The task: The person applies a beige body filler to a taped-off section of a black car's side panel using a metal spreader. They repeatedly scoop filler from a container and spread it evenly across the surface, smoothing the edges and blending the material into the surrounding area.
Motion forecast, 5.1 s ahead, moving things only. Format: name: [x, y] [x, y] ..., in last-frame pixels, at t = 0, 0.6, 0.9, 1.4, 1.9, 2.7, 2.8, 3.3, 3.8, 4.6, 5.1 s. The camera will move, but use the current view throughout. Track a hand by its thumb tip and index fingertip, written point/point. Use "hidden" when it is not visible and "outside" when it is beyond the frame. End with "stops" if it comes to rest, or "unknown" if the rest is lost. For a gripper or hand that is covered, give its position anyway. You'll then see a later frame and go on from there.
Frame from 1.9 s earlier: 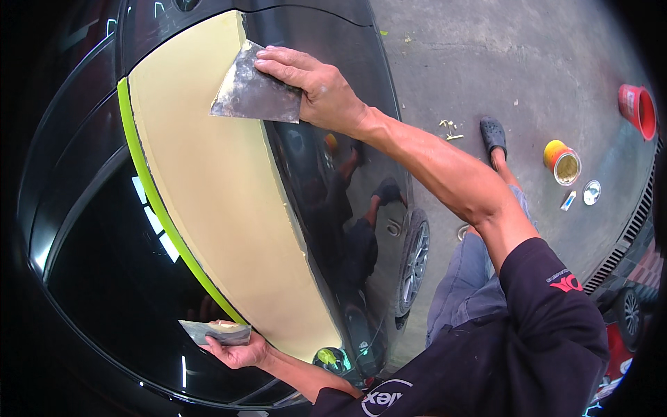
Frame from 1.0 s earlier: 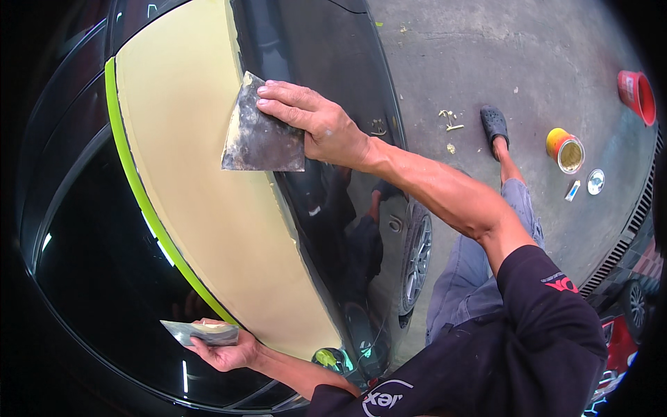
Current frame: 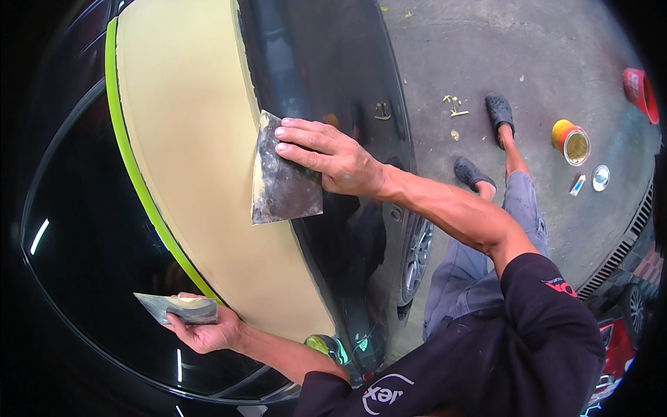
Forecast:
filler-speckled metal spreader: [283, 175] [301, 220] [308, 234] [327, 234] [304, 228] [395, 251] [386, 247] [299, 72] [270, 77] [246, 61] [214, 41]
gray metal spreader with filler smear: [179, 310] [174, 305] [172, 304] [174, 304] [171, 304] [261, 192] [260, 190] [160, 284] [170, 294] stops
left hand: [167, 321]/[159, 303] [163, 316]/[156, 299] [162, 317]/[155, 299] [163, 318]/[153, 300] [160, 318]/[152, 299] [235, 191]/[213, 154] [239, 189]/[223, 153] [147, 296]/[138, 283] [157, 307]/[145, 293] [160, 306]/[146, 290] [159, 303]/[147, 288]
right hand: [315, 153]/[279, 150] [329, 194]/[297, 198] [333, 209]/[303, 214] [333, 220]/[316, 208] [318, 221]/[302, 204] [419, 230]/[394, 228] [410, 231]/[381, 227] [321, 92]/[303, 49] [284, 66]/[264, 45] [260, 65]/[254, 28] [264, 48]/[239, 20]

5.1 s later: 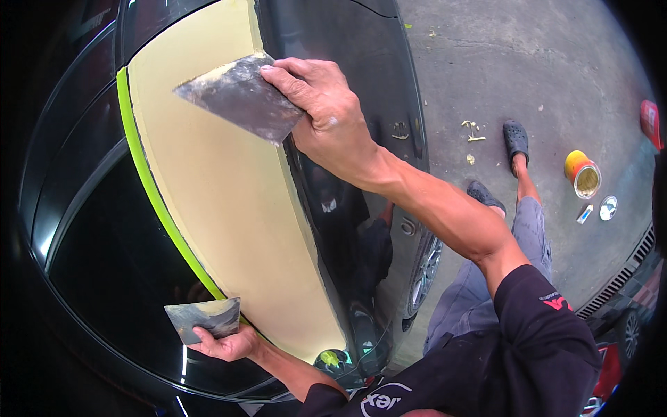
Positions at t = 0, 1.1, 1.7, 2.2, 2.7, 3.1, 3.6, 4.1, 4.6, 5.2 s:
filler-speckled metal spreader: [243, 96] [242, 25] [237, 49] [262, 78] [234, 29] [243, 61] [256, 134] [281, 85] [237, 21] [242, 35]
right hand: [296, 104]/[269, 75] [278, 53]/[268, 41] [275, 80]/[263, 59] [299, 112]/[284, 86] [286, 50]/[265, 39] [281, 83]/[266, 62] [316, 144]/[275, 114] [317, 107]/[299, 87] [290, 43]/[268, 31] [290, 51]/[266, 34]

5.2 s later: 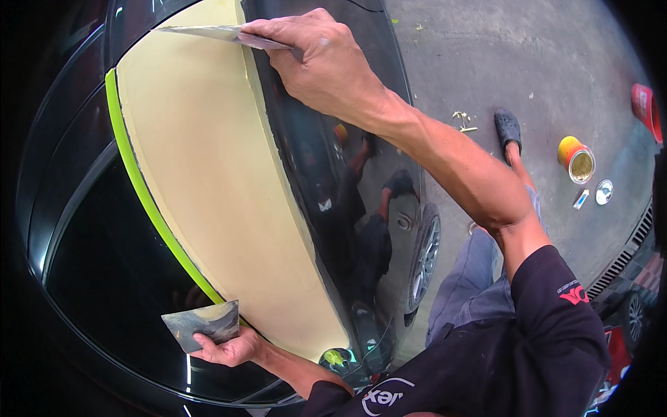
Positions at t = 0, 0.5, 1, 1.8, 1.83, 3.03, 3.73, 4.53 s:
filler-speckled metal spreader: [227, 35] [254, 118] [272, 84] [223, 32] [226, 37] [255, 52] [230, 25] [256, 145]
right hand: [275, 48]/[251, 33] [295, 127]/[267, 104] [313, 111]/[289, 91] [271, 47]/[249, 37] [270, 52]/[249, 40] [311, 66]/[286, 41] [280, 32]/[261, 10] [311, 145]/[277, 121]

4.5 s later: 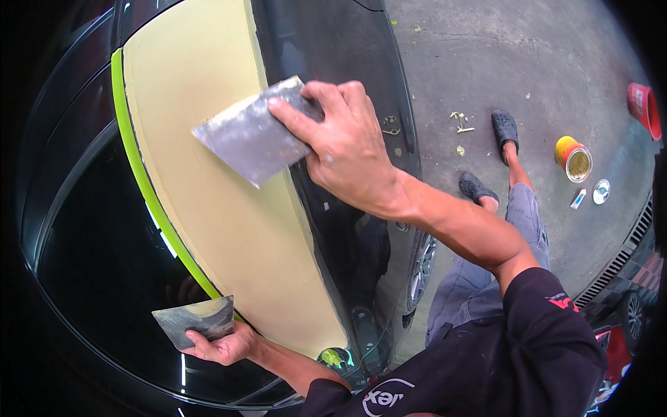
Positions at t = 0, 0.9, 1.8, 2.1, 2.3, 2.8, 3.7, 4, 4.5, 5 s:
filler-speckled metal spreader: [257, 131] [247, 17] [273, 150] [286, 181] [298, 180] [259, 82] [280, 38] [271, 15] [274, 139] [307, 161]
right hand: [312, 133]/[279, 108] [290, 29]/[264, 12] [314, 146]/[283, 120] [310, 185]/[293, 149] [339, 164]/[307, 142] [309, 89]/[286, 65] [314, 66]/[294, 41] [295, 27]/[270, 3] [298, 143]/[280, 105] [325, 160]/[304, 128]

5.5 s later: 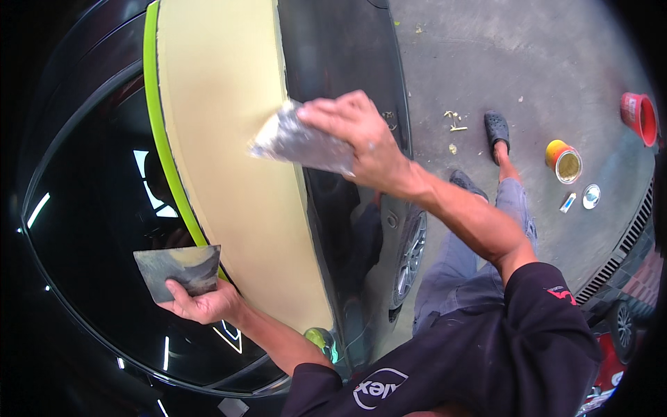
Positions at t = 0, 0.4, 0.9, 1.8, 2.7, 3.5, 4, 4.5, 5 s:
filler-speckled metal spreader: [300, 141] [539, 188] [485, 410] [539, 397] outside outside outside [352, 413] [342, 394]
gray metal spreader with filler smear: [178, 272] [176, 271] [512, 323] outside outside outside outside [358, 412] [340, 400]
left hand: [167, 283]/[153, 268] [162, 289]/[149, 272] [503, 325]/[515, 311] outside outside outside outside [351, 412]/[350, 408] [337, 402]/[335, 398]
right hand: [329, 136]/[308, 110] [519, 207]/[511, 194] [484, 399]/outside [535, 401]/[545, 394] outside outside outside [345, 414]/[345, 410] [338, 394]/[339, 391]

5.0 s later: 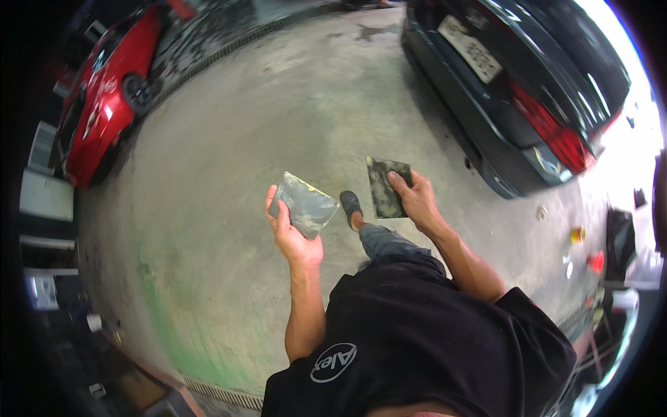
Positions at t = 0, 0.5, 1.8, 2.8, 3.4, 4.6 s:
filler-speckled metal spreader: [389, 188] [295, 165] [163, 100] [138, 74] [141, 55] [132, 90]
gray metal spreader with filler smear: [304, 205] [258, 164] [141, 113] [138, 76] [126, 89] [141, 85]
left hand: [276, 201]/[273, 186] [237, 167]/[227, 161] [135, 112]/[138, 108] [135, 76]/[141, 76] [123, 89]/[126, 89] [145, 76]/[146, 79]
right hand: [390, 175]/[386, 176] [322, 175]/[300, 163] [155, 100]/[161, 98] [136, 75]/[138, 75] [138, 51]/[141, 53] [131, 92]/[133, 93]

